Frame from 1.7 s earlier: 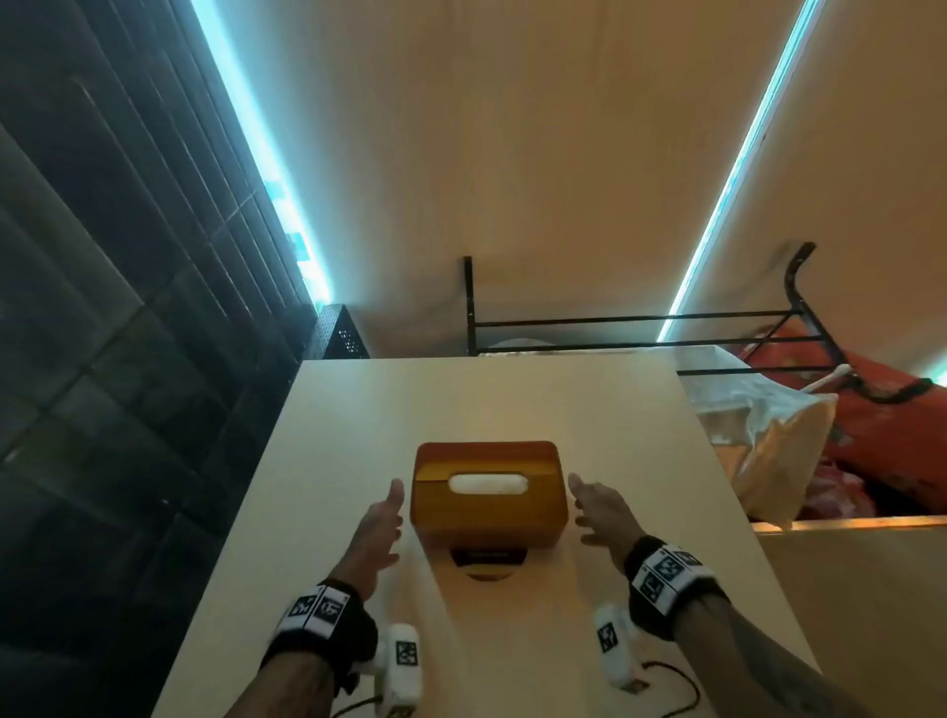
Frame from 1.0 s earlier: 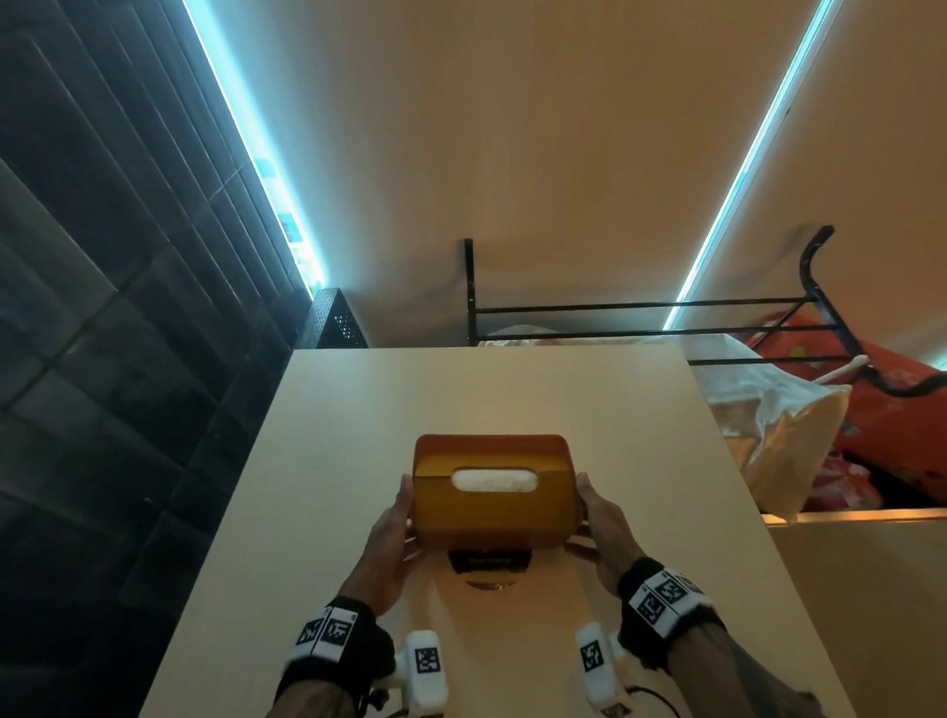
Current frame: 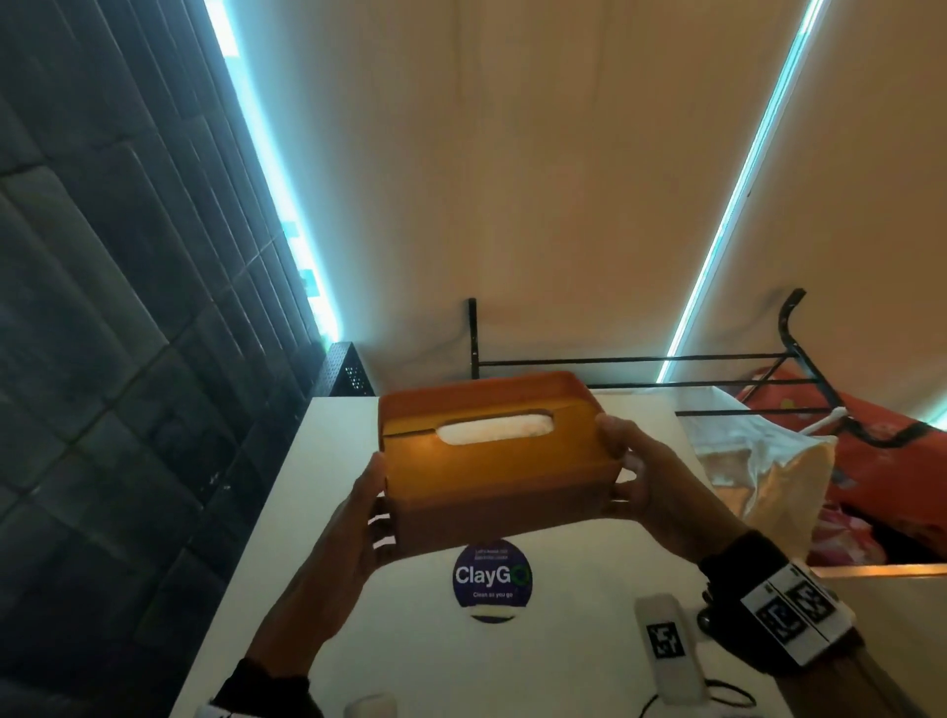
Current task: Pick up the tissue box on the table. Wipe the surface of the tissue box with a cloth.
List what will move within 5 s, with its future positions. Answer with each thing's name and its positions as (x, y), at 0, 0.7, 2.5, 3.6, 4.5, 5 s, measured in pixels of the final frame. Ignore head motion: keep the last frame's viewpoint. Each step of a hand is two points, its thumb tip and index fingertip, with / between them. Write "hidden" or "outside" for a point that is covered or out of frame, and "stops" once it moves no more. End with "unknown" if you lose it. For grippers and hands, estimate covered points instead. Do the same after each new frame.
orange-brown tissue box: (496, 462) (515, 468) (524, 475) (497, 452) (492, 451) (479, 457)
blue-gray cloth: hidden outside (842, 557) (656, 465) (699, 433) (695, 415)
left hand: (374, 498)/(405, 465) (368, 654)/(320, 405) (389, 476)/(450, 514) (369, 455)/(432, 462) (373, 457)/(431, 463) (367, 475)/(426, 476)
right hand: (602, 424)/(587, 420) (654, 415)/(632, 399) (804, 509)/(803, 469) (608, 565)/(594, 475) (633, 514)/(642, 417) (623, 479)/(640, 381)

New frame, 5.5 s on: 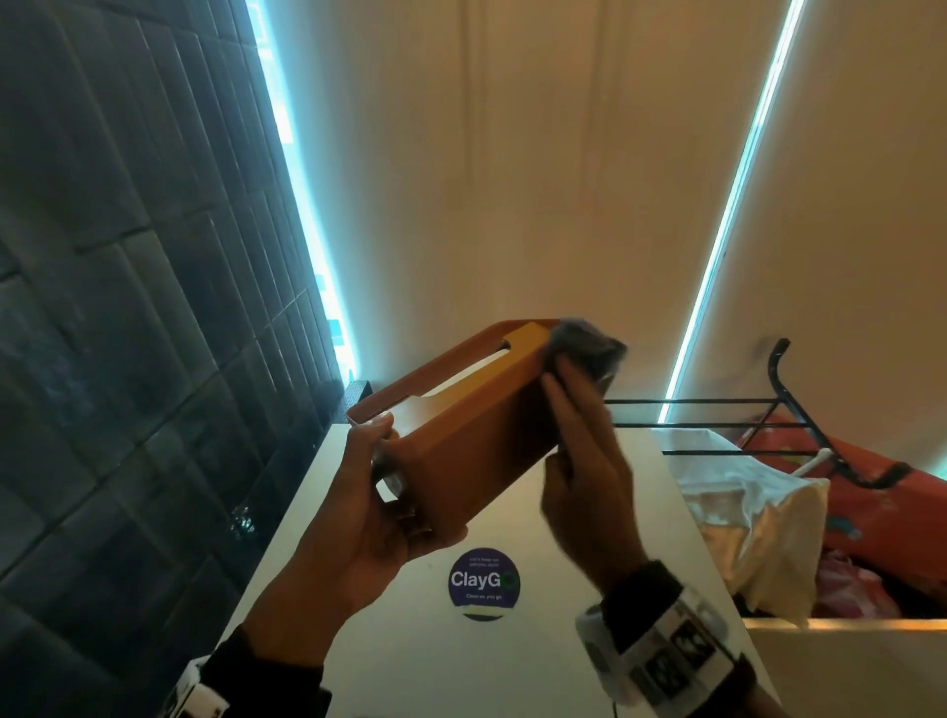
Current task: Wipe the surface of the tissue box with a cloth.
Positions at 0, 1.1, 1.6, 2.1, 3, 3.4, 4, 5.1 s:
orange-brown tissue box: (462, 422) (459, 419) (465, 441) (469, 478) (428, 422) (425, 423) (423, 427) (425, 436)
blue-gray cloth: (583, 363) (534, 494) (535, 516) (568, 517) (475, 434) (512, 412) (479, 445) (540, 406)
left hand: (386, 426)/(428, 442) (400, 438)/(431, 439) (436, 470)/(408, 470) (401, 455)/(434, 493) (374, 418)/(438, 435) (383, 414)/(431, 434) (382, 421)/(428, 433) (377, 433)/(424, 451)
right hand: (562, 440)/(551, 376) (553, 474)/(552, 424) (519, 428)/(506, 424) (523, 428)/(490, 437) (454, 534)/(441, 473) (487, 499)/(485, 431) (481, 550)/(448, 476) (533, 487)/(533, 424)

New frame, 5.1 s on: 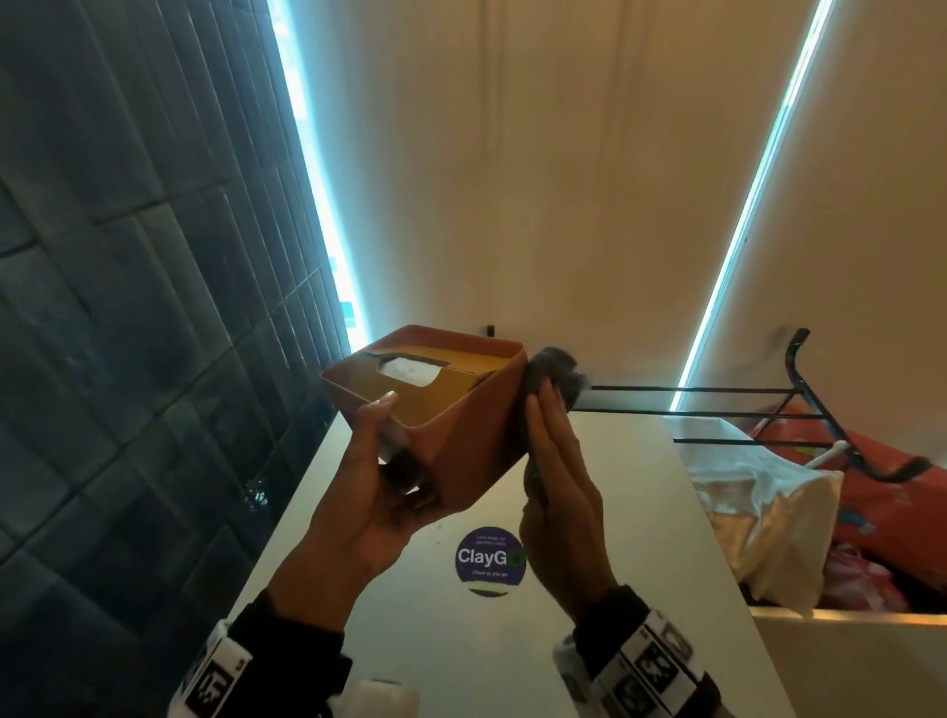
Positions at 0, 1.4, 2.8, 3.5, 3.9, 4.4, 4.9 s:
orange-brown tissue box: (435, 412) (420, 415) (461, 427) (479, 409) (466, 414) (472, 406) (487, 406)
blue-gray cloth: (552, 385) (522, 504) (606, 434) (515, 394) (571, 397) (589, 377) (466, 436)
left hand: (388, 406)/(434, 426) (402, 421)/(422, 423) (361, 412)/(411, 449) (391, 408)/(447, 437) (382, 415)/(433, 447) (391, 407)/(437, 438) (398, 421)/(459, 439)
right hand: (542, 465)/(544, 402) (556, 462)/(531, 449) (610, 421)/(600, 414) (481, 477)/(477, 414) (557, 478)/(548, 411) (568, 447)/(559, 386) (467, 513)/(435, 464)

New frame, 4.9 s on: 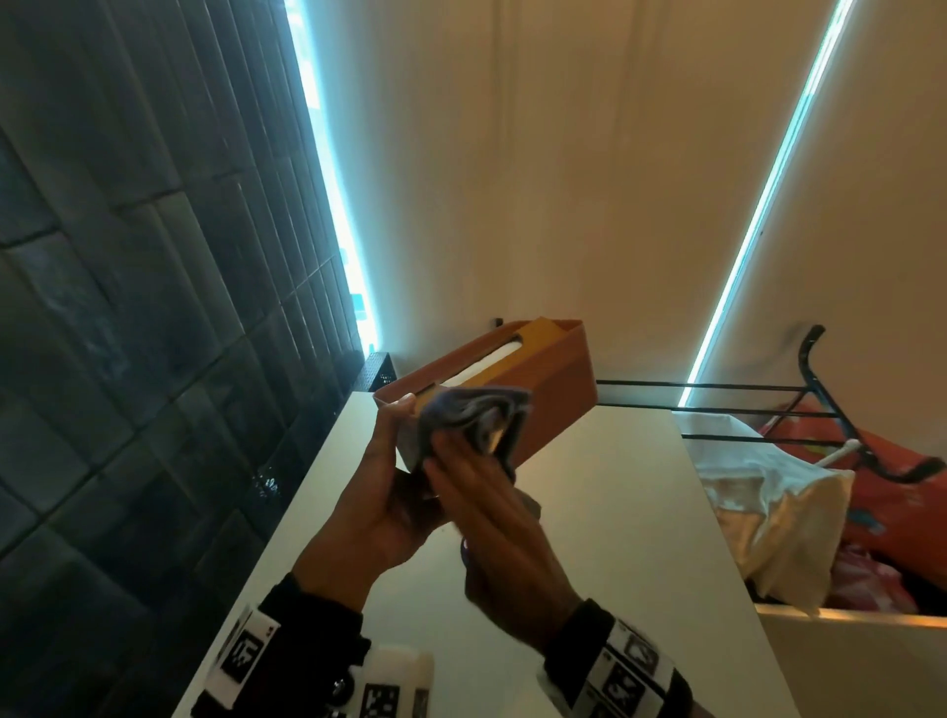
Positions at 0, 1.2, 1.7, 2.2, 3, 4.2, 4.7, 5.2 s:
orange-brown tissue box: (494, 394) (478, 404) (471, 407) (488, 415) (475, 411) (461, 401) stops
blue-gray cloth: (473, 422) (519, 403) (521, 490) (555, 494) (584, 435) (527, 388) (493, 418) (497, 432)
left hand: (406, 407)/(467, 426) (398, 410)/(448, 436) (425, 421)/(440, 423) (422, 432)/(453, 448) (426, 403)/(464, 430) (437, 396)/(475, 417) (430, 395)/(465, 416) (427, 406)/(465, 424)
right hand: (473, 497)/(442, 448) (526, 493)/(497, 426) (553, 446)/(536, 425) (542, 404)/(522, 402) (583, 436)/(596, 395) (509, 468)/(495, 414) (489, 514)/(467, 442) (490, 531)/(457, 457)

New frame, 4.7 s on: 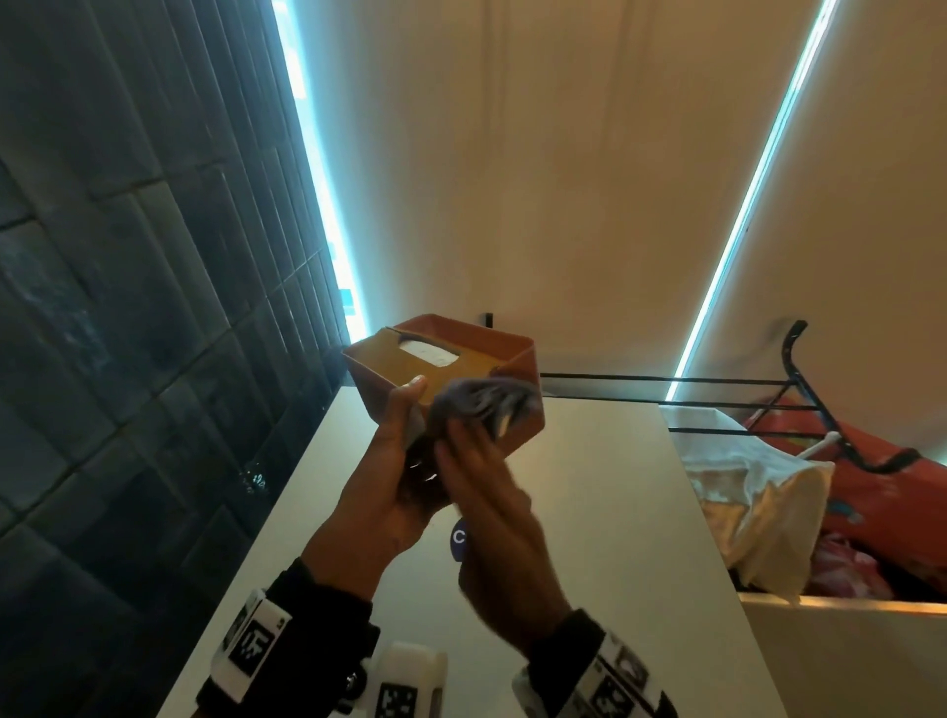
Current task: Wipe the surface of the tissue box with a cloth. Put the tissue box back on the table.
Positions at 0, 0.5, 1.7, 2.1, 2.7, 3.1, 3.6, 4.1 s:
orange-brown tissue box: (444, 385) (447, 391) (442, 477) (441, 478) (446, 458) (469, 458) (478, 476) (479, 493)
blue-gray cloth: (481, 409) (485, 423) (723, 706) (742, 705) (707, 702) (681, 700) hidden hidden
left hand: (418, 387)/(454, 409) (416, 399)/(454, 417) (425, 470)/(438, 483) (425, 478)/(442, 489) (478, 491)/(477, 479) (376, 454)/(406, 472) (411, 475)/(420, 482) (414, 497)/(432, 498)
right hand: (477, 505)/(456, 433) (478, 522)/(446, 449) outside/(688, 696) outside/(661, 701) (514, 467)/(508, 471) (541, 453)/(532, 458) (545, 475)/(533, 479) (541, 490)/(529, 500)

